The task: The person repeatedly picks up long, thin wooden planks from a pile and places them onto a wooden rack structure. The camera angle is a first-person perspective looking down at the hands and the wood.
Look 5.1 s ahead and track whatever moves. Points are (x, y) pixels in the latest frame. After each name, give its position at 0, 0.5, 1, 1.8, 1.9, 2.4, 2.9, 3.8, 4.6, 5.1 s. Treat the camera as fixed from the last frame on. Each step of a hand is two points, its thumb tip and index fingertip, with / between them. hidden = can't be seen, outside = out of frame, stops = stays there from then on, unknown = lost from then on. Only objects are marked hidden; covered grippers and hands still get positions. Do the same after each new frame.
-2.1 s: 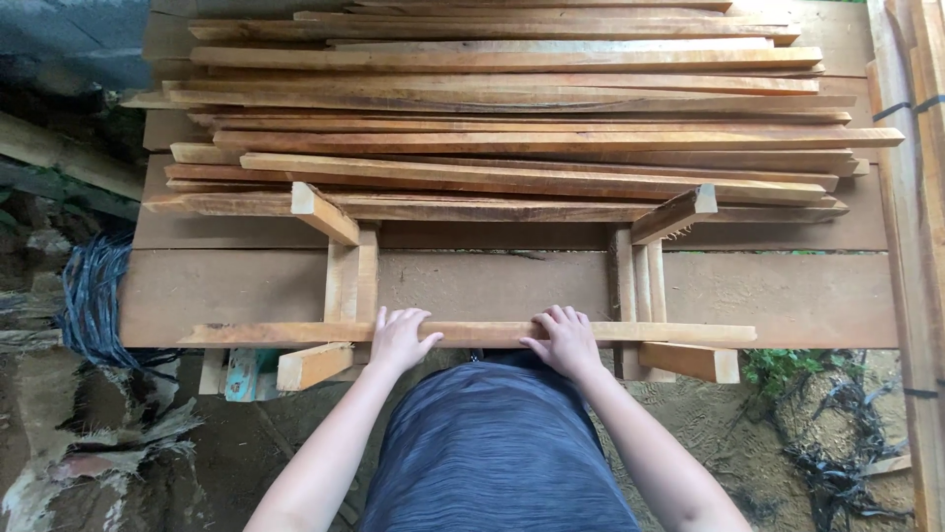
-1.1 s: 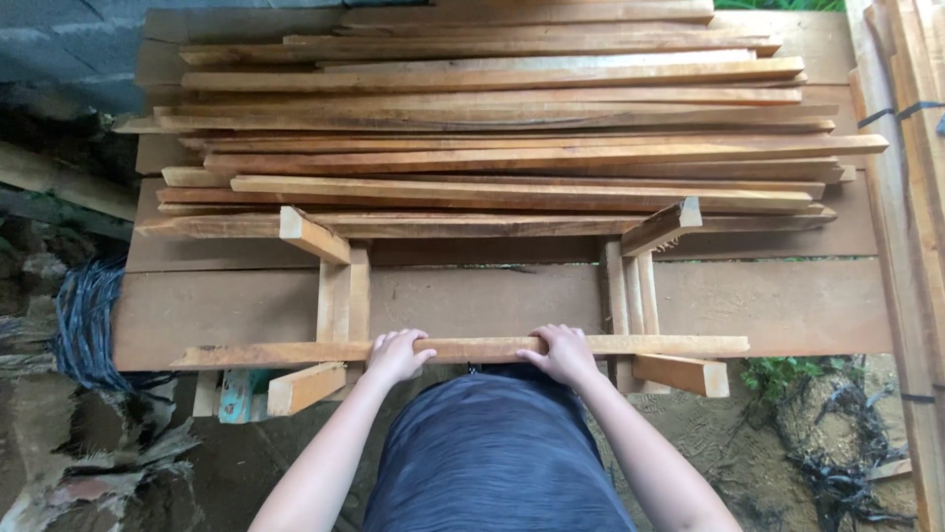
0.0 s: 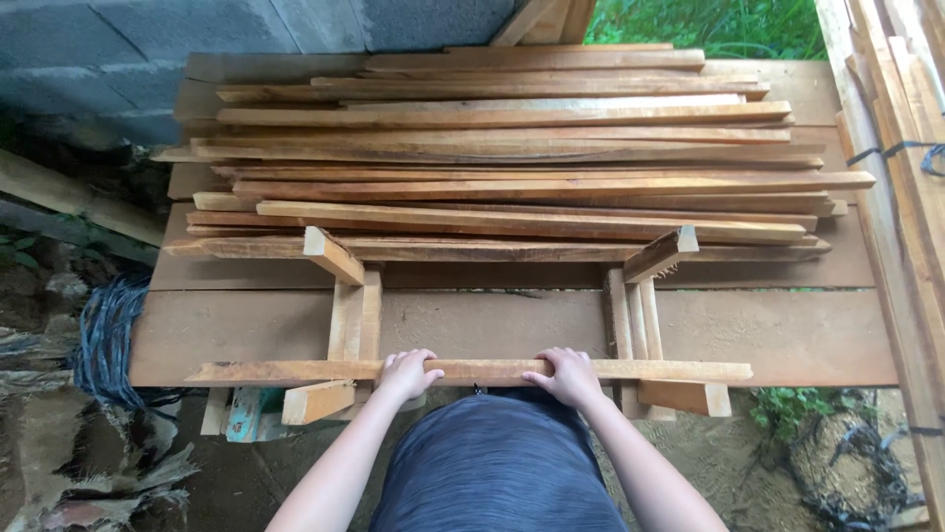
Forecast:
dark-streaked plank with pointed ends: (496, 251) (496, 251) (496, 251) (499, 250) (497, 256) (509, 227) (502, 281) (498, 296) (507, 320) (502, 352)
left hand: (439, 376)/(434, 362) (440, 379)/(434, 362) (442, 380)/(437, 359) (436, 273)/(431, 243) (433, 276)/(427, 248) (417, 233)/(419, 216) (392, 299)/(396, 273) (446, 313)/(432, 284) (444, 330)/(433, 310) (435, 366)/(426, 343)
right hand: (527, 378)/(538, 362) (529, 380)/(541, 363) (525, 380)/(532, 355) (553, 271)/(562, 248) (554, 272)/(560, 244) (564, 241)/(567, 219) (585, 293)/(588, 265) (522, 301)/(530, 281) (523, 329)/(535, 325) (528, 359)/(529, 344)

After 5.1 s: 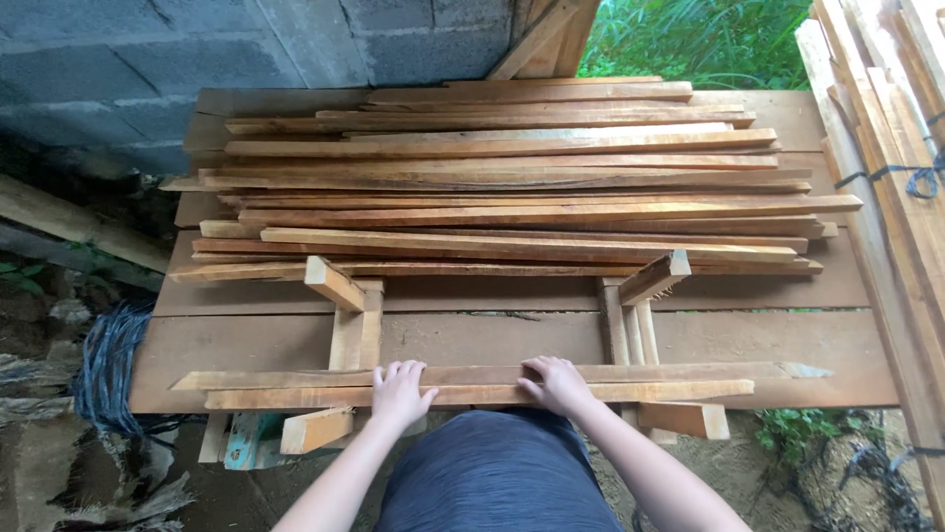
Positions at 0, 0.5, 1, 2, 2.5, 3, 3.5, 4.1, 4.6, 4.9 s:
long light-orange wooden plank: (495, 269) (495, 269) (495, 269) (495, 269) (490, 254) (479, 224) (484, 264) (481, 326) (489, 340) (487, 365)
left hand: (432, 391)/(423, 368) (448, 401)/(445, 362) (449, 400)/(447, 369) (459, 373)/(441, 370) (426, 273)/(430, 259) (415, 244)/(421, 229) (389, 280)/(396, 263) (414, 337)/(419, 320) (438, 343)/(421, 328) (436, 374)/(414, 356)
right hand: (524, 384)/(526, 368) (508, 380)/(516, 363) (504, 381)/(509, 368) (503, 351)/(512, 338) (540, 284)/(542, 261) (547, 254)/(553, 245) (568, 275)/(568, 262) (534, 336)/(533, 317) (519, 341)/(532, 343) (518, 367)/(528, 355)

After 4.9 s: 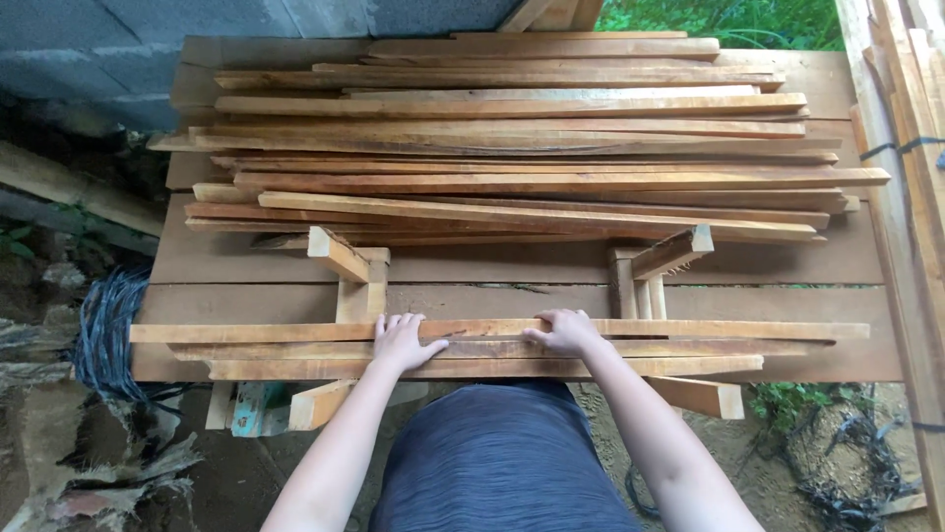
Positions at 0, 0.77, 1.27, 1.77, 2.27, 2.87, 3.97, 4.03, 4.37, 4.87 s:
long light-orange wooden plank: (498, 328) (493, 353) (501, 363) stops
orange plank with a reddish end: (558, 182) (558, 182) (558, 182) (558, 182) (558, 182) (558, 182) (564, 181) (561, 184) (530, 173) (508, 230)
left hand: (445, 337)/(422, 318) (437, 367)/(426, 341) (445, 382)/(427, 339) (448, 387)/(428, 337) (465, 381)/(467, 349) (466, 379)/(464, 357) (459, 200)/(446, 172) (458, 198)/(447, 176) (437, 182)/(434, 163) (413, 238)/(401, 205)
right hand: (527, 330)/(537, 319) (532, 372)/(531, 338) (534, 377)/(536, 353) (522, 375)/(523, 349) (507, 347)/(523, 340) (491, 350)/(523, 355) (566, 185)/(584, 158) (567, 189)/(582, 162) (570, 175)/(587, 151) (561, 238)/(588, 212)

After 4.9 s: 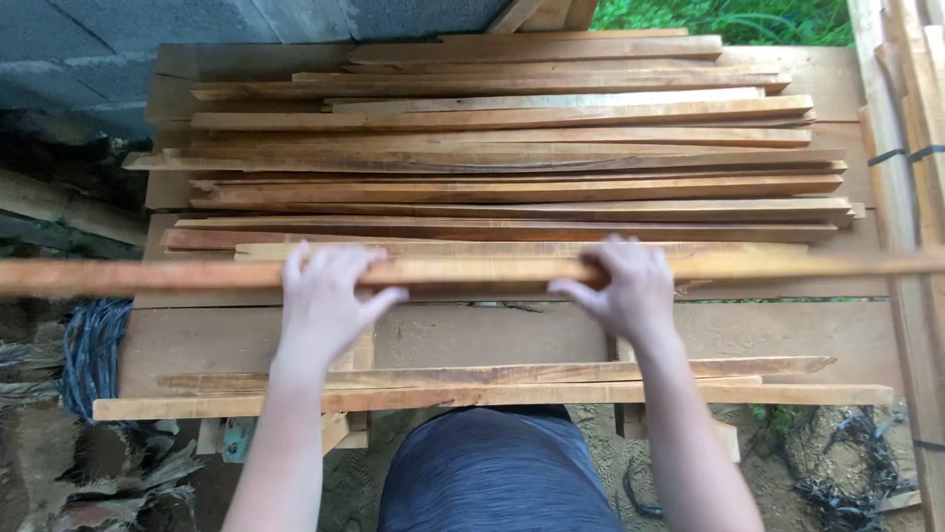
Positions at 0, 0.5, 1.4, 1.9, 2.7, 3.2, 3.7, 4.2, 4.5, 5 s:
orange plank with a reddish end: (499, 270) (515, 331) (509, 330) (502, 368) (493, 361) (500, 360) (502, 363) stops
left hand: (398, 293)/(386, 256) (430, 340)/(430, 317) (438, 340)/(429, 318) (453, 420)/(452, 382) (447, 410)/(454, 378) (449, 410)/(457, 379) (450, 412)/(457, 380) stops
right hand: (554, 286)/(583, 258) (522, 346)/(535, 322) (517, 333)/(531, 320) (501, 369)/(512, 355) (493, 363)/(503, 350) (495, 364)/(501, 348) (490, 369)/(500, 356) (483, 374)/(501, 362) (477, 380)/(506, 366) (472, 386)/(505, 364)

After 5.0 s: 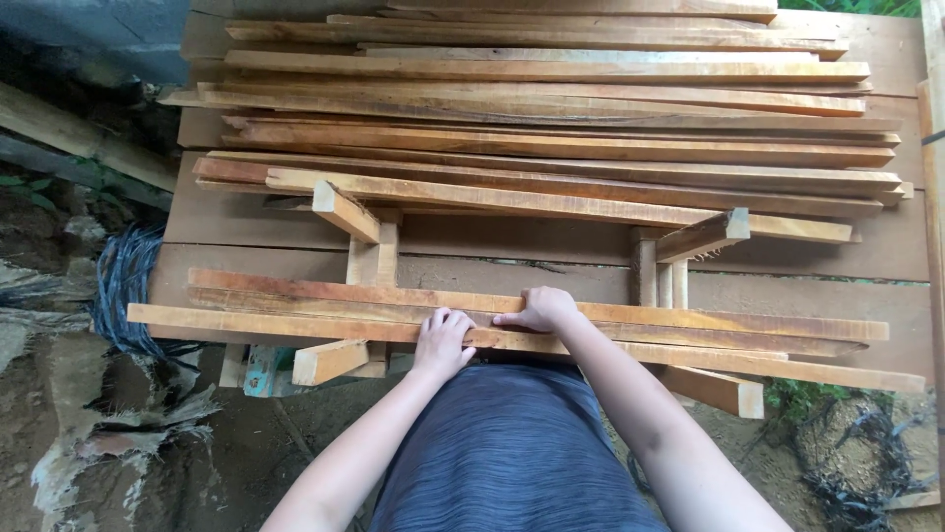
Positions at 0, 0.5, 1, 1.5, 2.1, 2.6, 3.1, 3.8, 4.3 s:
slightly bowed golden plank: (543, 68) (543, 68) (543, 68) (543, 68) (553, 96) (544, 134) (530, 269) (516, 284) (517, 292)
left hand: (471, 352)/(471, 329) (481, 347)/(470, 329) (509, 308)/(491, 310) (465, 98)/(452, 73) (445, 98)/(434, 82) (459, 144)/(441, 115) (454, 277)/(440, 260) (446, 294)/(430, 269) (445, 308)/(433, 279)
right hand: (492, 324)/(524, 310) (491, 319)/(524, 306) (518, 253)/(525, 252) (580, 94)/(607, 63) (594, 105)/(607, 83) (627, 147)/(654, 131) (566, 282)/(582, 266) (550, 295)/(558, 279) (540, 305)/(561, 291)

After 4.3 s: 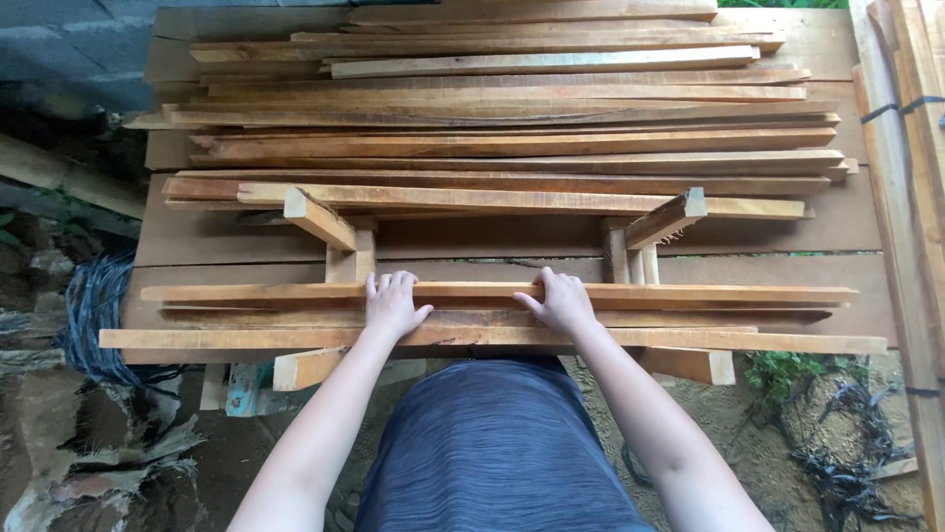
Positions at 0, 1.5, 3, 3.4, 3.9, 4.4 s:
slightly bowed golden plank: (496, 290) (489, 310) (489, 316) (499, 300) (500, 294) (506, 261)
left hand: (427, 310)/(413, 283) (458, 338)/(443, 304) (462, 342)/(451, 306) (445, 315)/(444, 288) (441, 305)/(441, 283) (449, 225)/(442, 208)
right hand: (519, 300)/(539, 285) (506, 321)/(511, 304) (500, 326)/(516, 308) (504, 308)/(507, 289) (504, 305)/(505, 283) (534, 209)/(534, 196)

